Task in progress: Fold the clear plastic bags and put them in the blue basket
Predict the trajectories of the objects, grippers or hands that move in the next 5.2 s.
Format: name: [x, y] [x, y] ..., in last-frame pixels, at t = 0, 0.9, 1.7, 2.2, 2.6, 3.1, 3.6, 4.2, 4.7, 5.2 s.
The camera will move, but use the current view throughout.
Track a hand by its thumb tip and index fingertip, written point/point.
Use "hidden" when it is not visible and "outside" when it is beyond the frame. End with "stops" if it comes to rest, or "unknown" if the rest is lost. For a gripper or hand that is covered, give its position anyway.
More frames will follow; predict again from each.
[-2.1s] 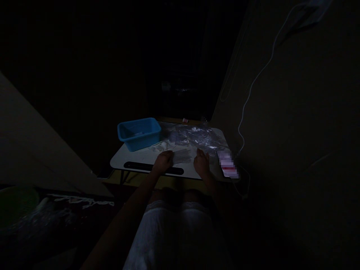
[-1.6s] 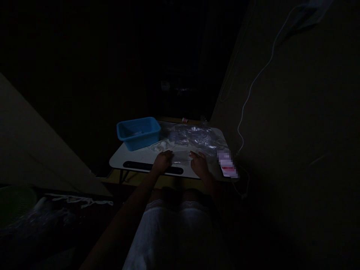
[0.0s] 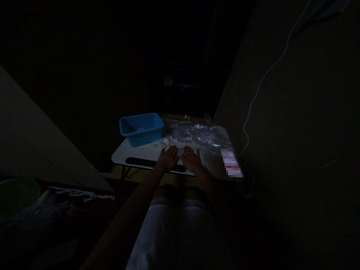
right hand: [180, 154]/[183, 148] [189, 152]/[196, 147] [189, 158]/[187, 153] [191, 149]/[189, 149] [191, 153]/[188, 153] [183, 159]/[180, 152] [178, 159]/[180, 152] [188, 156]/[193, 149] [179, 159]/[180, 152] [189, 157]/[194, 150]

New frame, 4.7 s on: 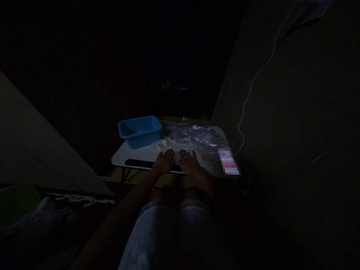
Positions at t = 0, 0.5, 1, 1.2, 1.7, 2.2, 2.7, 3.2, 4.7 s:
right hand: [177, 160]/[178, 153] [187, 158]/[192, 151] [173, 161]/[174, 154] [179, 159]/[179, 152] [184, 157]/[188, 150] [174, 161]/[174, 154] [184, 158]/[186, 151] [177, 161]/[177, 153] [179, 159]/[181, 152]

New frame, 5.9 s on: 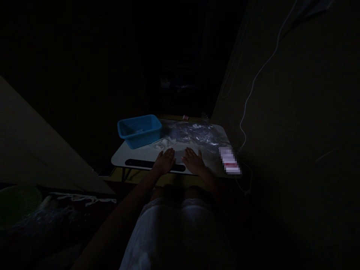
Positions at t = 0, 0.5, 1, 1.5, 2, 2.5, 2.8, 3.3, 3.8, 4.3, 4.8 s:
clear plastic bag: [179, 157] [182, 157] [179, 158] [179, 160] [179, 162] [179, 158] [180, 152] [181, 146] [182, 156] stops
left hand: [174, 159]/[175, 151] [174, 159]/[174, 151] [168, 159]/[171, 155] [164, 173]/[171, 166] [173, 165]/[175, 162] [174, 154]/[173, 155] [177, 149]/[174, 150] [177, 143]/[176, 144] [174, 163]/[179, 159] [175, 159]/[175, 161] [176, 158]/[174, 149]
right hand: [182, 157]/[184, 150] [191, 155]/[191, 149] [192, 153]/[190, 149] [192, 153]/[190, 149] [183, 166]/[181, 162] [185, 156]/[183, 155] [187, 149]/[186, 151] [188, 146]/[186, 146] [189, 159]/[185, 158] [189, 157]/[188, 161] [190, 156]/[188, 150]

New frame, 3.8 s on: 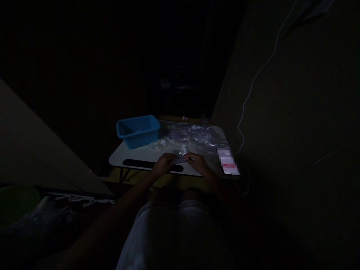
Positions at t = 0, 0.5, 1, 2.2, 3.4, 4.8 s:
left hand: [172, 163]/[178, 160] [174, 160]/[174, 162] [174, 159]/[172, 150] [185, 165]/[180, 153] [183, 164]/[181, 153] [183, 163]/[181, 153]
right hand: [187, 160]/[184, 159] [188, 158]/[186, 161] [188, 156]/[187, 151] [188, 156]/[187, 151] [180, 160]/[178, 153] [180, 159]/[179, 152]

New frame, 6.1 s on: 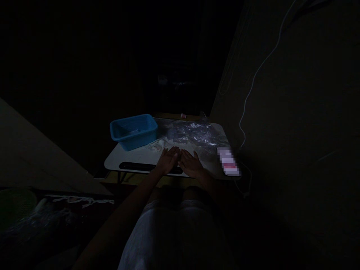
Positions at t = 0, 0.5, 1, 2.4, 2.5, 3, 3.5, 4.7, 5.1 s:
left hand: [177, 155]/[180, 149] [183, 160]/[181, 153] [183, 159]/[181, 152] [177, 159]/[175, 151] [176, 159]/[175, 151] [185, 158]/[184, 151] [184, 158]/[182, 151] [175, 159]/[176, 151] [175, 159]/[176, 151]
right hand: [178, 162]/[178, 153] [180, 163]/[179, 152] [180, 164]/[179, 152] [178, 164]/[180, 152] [178, 164]/[180, 152] [179, 164]/[178, 152] [179, 165]/[178, 152] [185, 163]/[185, 149] [190, 162]/[183, 156]

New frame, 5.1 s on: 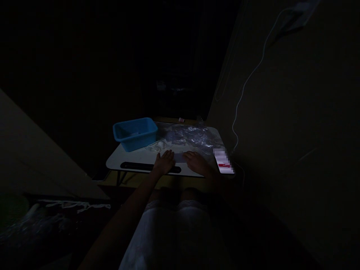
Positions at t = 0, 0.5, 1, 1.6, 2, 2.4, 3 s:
clear plastic bag: [178, 157] [177, 158] [178, 157] [176, 156] [175, 155] [174, 155] [163, 133]
left hand: [173, 160]/[174, 153] [173, 161]/[174, 153] [175, 162]/[174, 153] [171, 158]/[170, 157] [170, 156]/[168, 158] [169, 155]/[167, 159] [147, 131]/[148, 134]
right hand: [188, 163]/[181, 157] [184, 164]/[179, 160] [184, 160]/[182, 161] [183, 154]/[180, 153] [179, 156]/[181, 155] [178, 154]/[180, 154] [171, 133]/[172, 134]

